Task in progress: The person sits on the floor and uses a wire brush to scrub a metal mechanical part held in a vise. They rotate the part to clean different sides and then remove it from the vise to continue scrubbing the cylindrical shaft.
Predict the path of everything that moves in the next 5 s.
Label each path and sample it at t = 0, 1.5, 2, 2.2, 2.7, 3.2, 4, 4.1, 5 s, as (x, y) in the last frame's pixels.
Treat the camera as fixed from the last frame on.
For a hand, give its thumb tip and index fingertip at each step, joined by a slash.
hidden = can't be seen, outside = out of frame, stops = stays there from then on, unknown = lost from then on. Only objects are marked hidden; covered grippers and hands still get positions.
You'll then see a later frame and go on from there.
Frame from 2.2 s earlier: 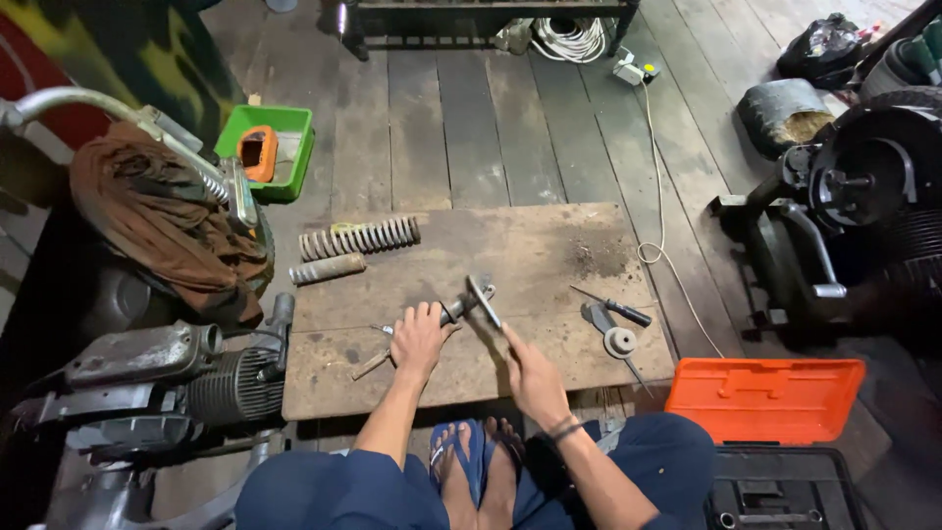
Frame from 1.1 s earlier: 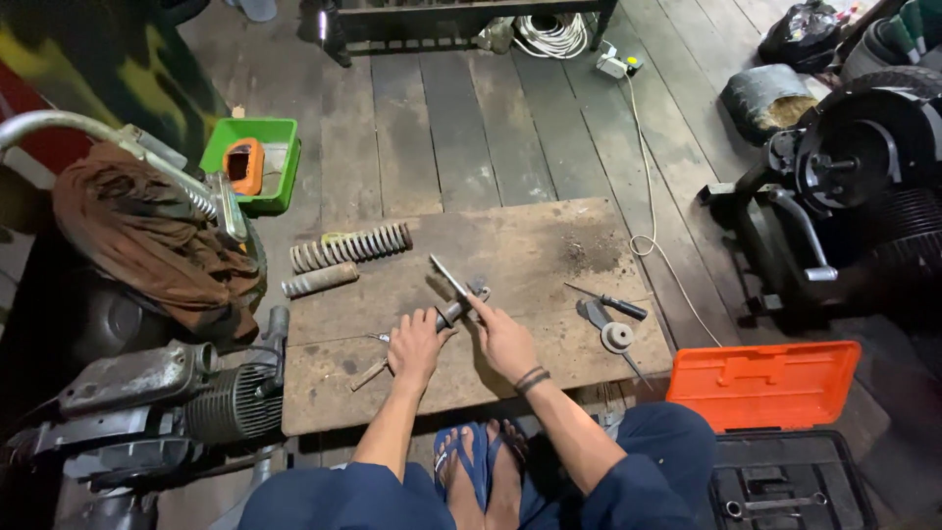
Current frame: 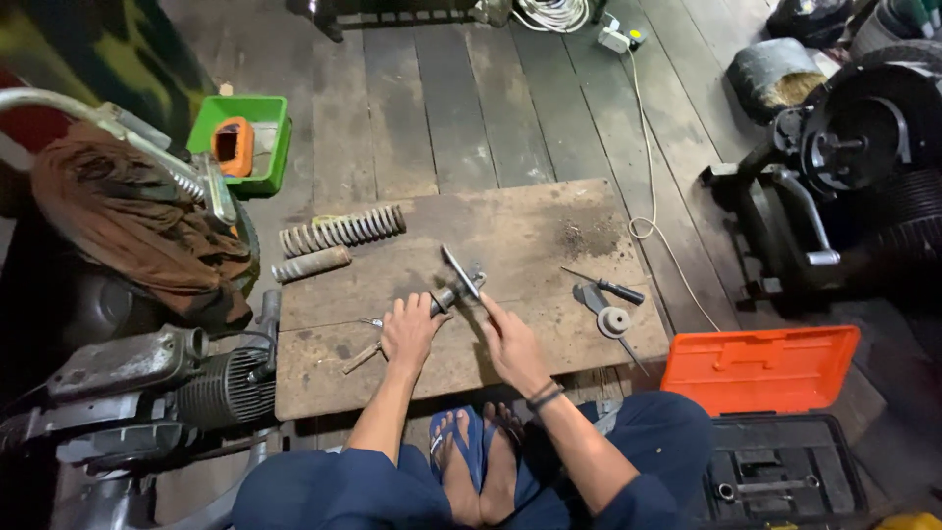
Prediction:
wire brush with red handle: (471, 287) (478, 300) (481, 299) (486, 305) (458, 281) (488, 310) (488, 312) (484, 309) (464, 286)
right hand: (486, 327)/(479, 297) (501, 335)/(491, 310) (497, 332)/(488, 306) (507, 342)/(496, 316) (477, 314)/(467, 289) (507, 342)/(498, 318) (504, 344)/(495, 319) (504, 343)/(496, 318) (479, 321)/(474, 298)

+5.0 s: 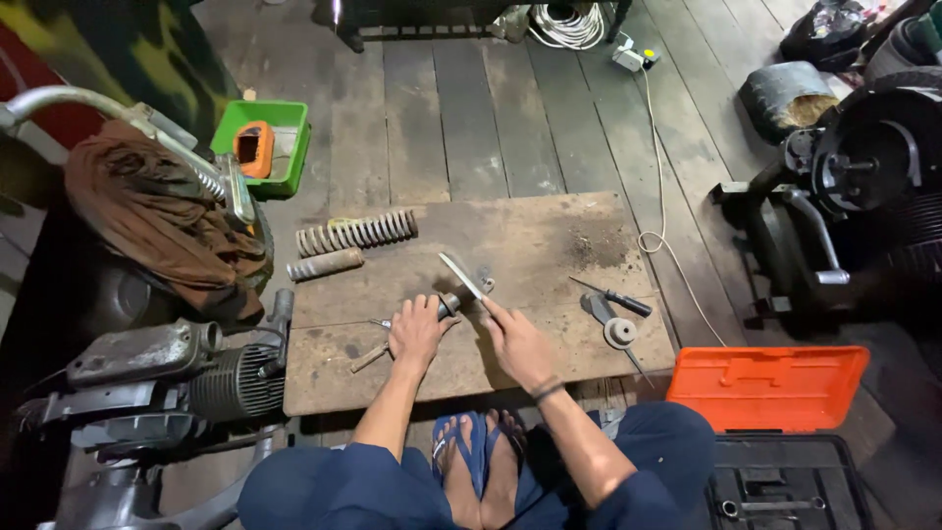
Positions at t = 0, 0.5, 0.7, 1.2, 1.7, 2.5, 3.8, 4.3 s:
wire brush with red handle: (474, 290) (493, 308) (465, 281) (484, 302) (484, 326) (469, 314) (587, 318) (565, 329)
right hand: (487, 325)/(483, 302) (506, 341)/(501, 319) (481, 317)/(474, 296) (499, 336)/(492, 313) (497, 356)/(488, 334) (481, 344)/(472, 321) (585, 349)/(584, 346) (565, 346)/(558, 339)

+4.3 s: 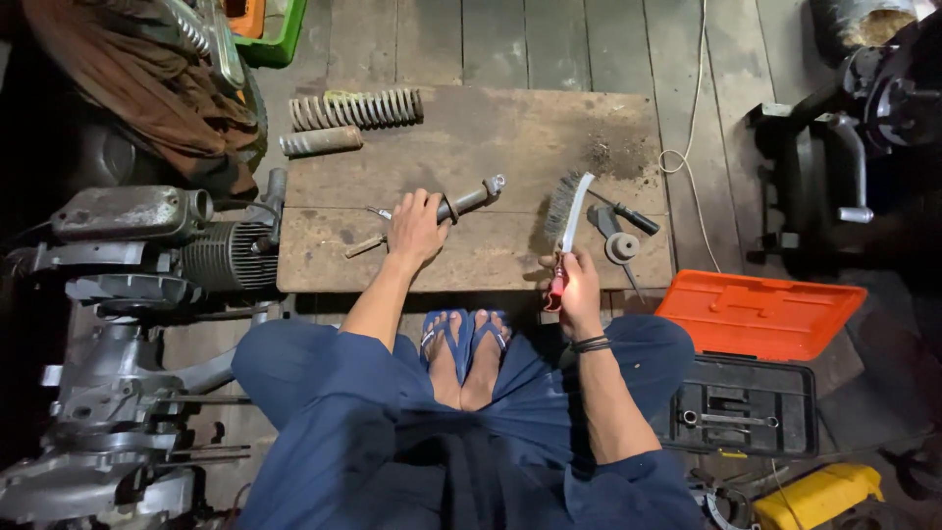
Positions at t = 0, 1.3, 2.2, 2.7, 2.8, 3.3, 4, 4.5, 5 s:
wire brush with red handle: (570, 236) (468, 194) (492, 186) (487, 184) (465, 158) (486, 169) (477, 183) (476, 169) (474, 175)
right hand: (567, 252)/(561, 245) (477, 235)/(472, 205) (496, 230)/(492, 197) (494, 236)/(489, 202) (477, 215)/(472, 177) (495, 220)/(490, 183) (490, 234)/(483, 199) (491, 221)/(484, 187) (488, 223)/(480, 185)

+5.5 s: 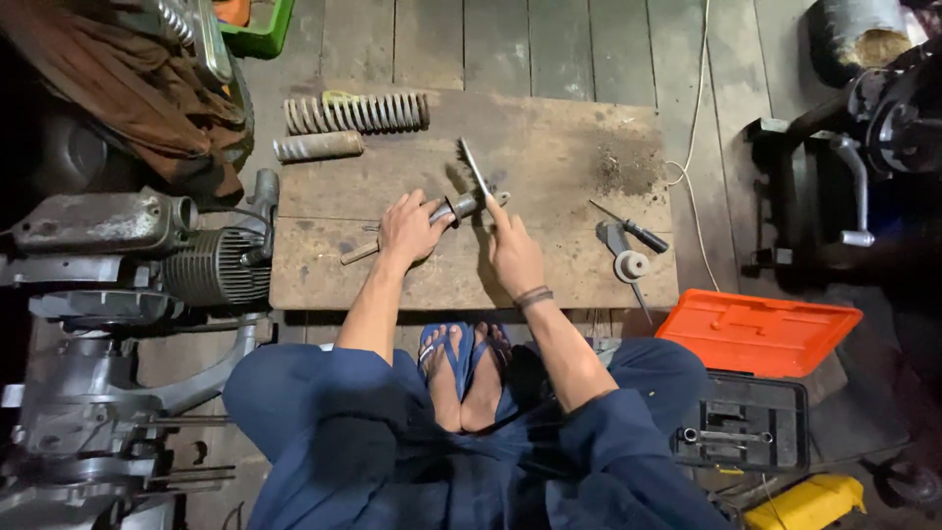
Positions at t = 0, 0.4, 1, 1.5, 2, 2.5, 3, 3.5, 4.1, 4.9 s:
wire brush with red handle: (480, 181) (490, 187) (481, 184) (492, 200) (496, 209) (505, 232) (501, 224) (503, 237) (494, 223) (496, 215)
right hand: (497, 237)/(490, 196) (504, 246)/(496, 206) (495, 240)/(488, 203) (500, 251)/(496, 213) (504, 257)/(498, 220) (516, 272)/(508, 240) (508, 263)/(505, 239) (512, 278)/(512, 255) (501, 256)/(495, 229) (503, 259)/(498, 236)

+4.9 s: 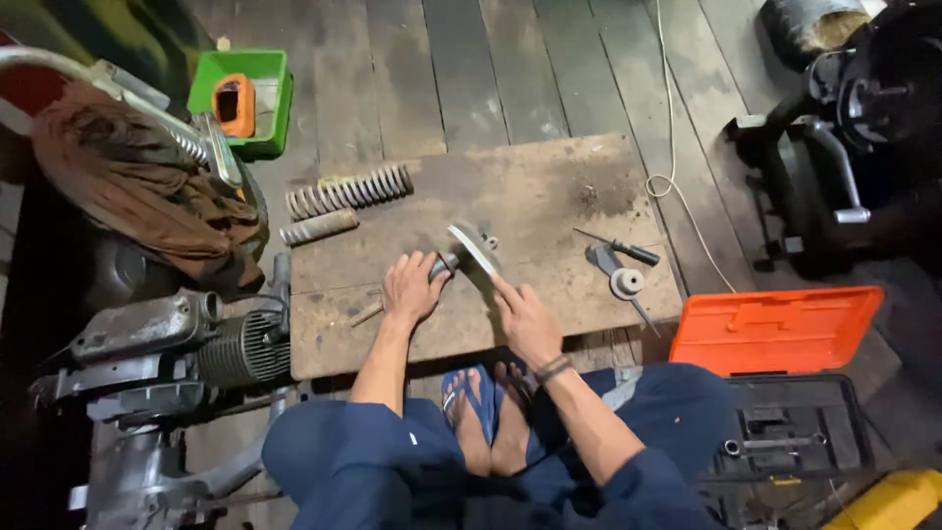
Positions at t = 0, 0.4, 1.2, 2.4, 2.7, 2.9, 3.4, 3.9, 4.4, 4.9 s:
wire brush with red handle: (484, 264) (501, 283) (477, 261) (460, 245) (495, 279) (473, 254) (491, 282) (491, 277) (470, 258) (457, 242)
right hand: (498, 303)/(490, 283) (511, 315)/(505, 294) (491, 297)/(484, 276) (477, 281)/(471, 260) (507, 310)/(501, 292) (490, 291)/(484, 269) (500, 311)/(496, 293) (502, 308)/(499, 285) (487, 293)/(479, 268) (475, 278)/(466, 253)

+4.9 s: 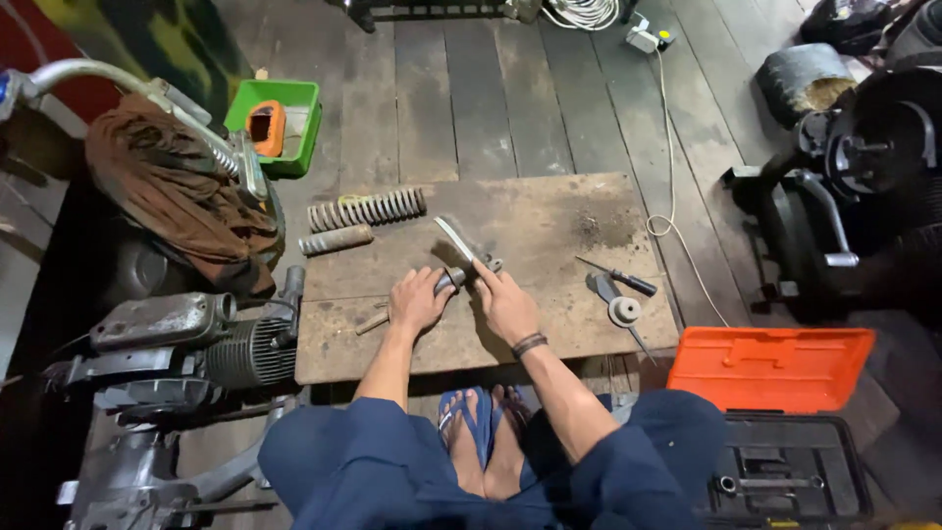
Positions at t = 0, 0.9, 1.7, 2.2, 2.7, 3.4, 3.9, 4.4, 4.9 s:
wire brush with red handle: (465, 252) (508, 304) (479, 276) (517, 266) (515, 200) (500, 224) (490, 227) (516, 291) (488, 275)
metal shock absorber body with rod: (442, 284) (445, 285) (447, 284) (451, 280) (443, 228) (454, 239) (487, 273) (442, 251) (441, 225)
left hand: (454, 288)/(443, 272) (457, 289)/(447, 272) (457, 291)/(446, 273) (459, 286)/(449, 267) (460, 250)/(453, 237) (452, 252)/(455, 246) (504, 282)/(495, 244) (451, 218)/(448, 228) (449, 196)/(438, 208)
right hand: (480, 287)/(473, 263) (520, 331)/(513, 308) (496, 314)/(491, 289) (526, 303)/(526, 282) (506, 229)/(514, 214) (500, 258)/(508, 240) (498, 272)/(492, 256) (521, 328)/(521, 293) (494, 304)/(494, 275)

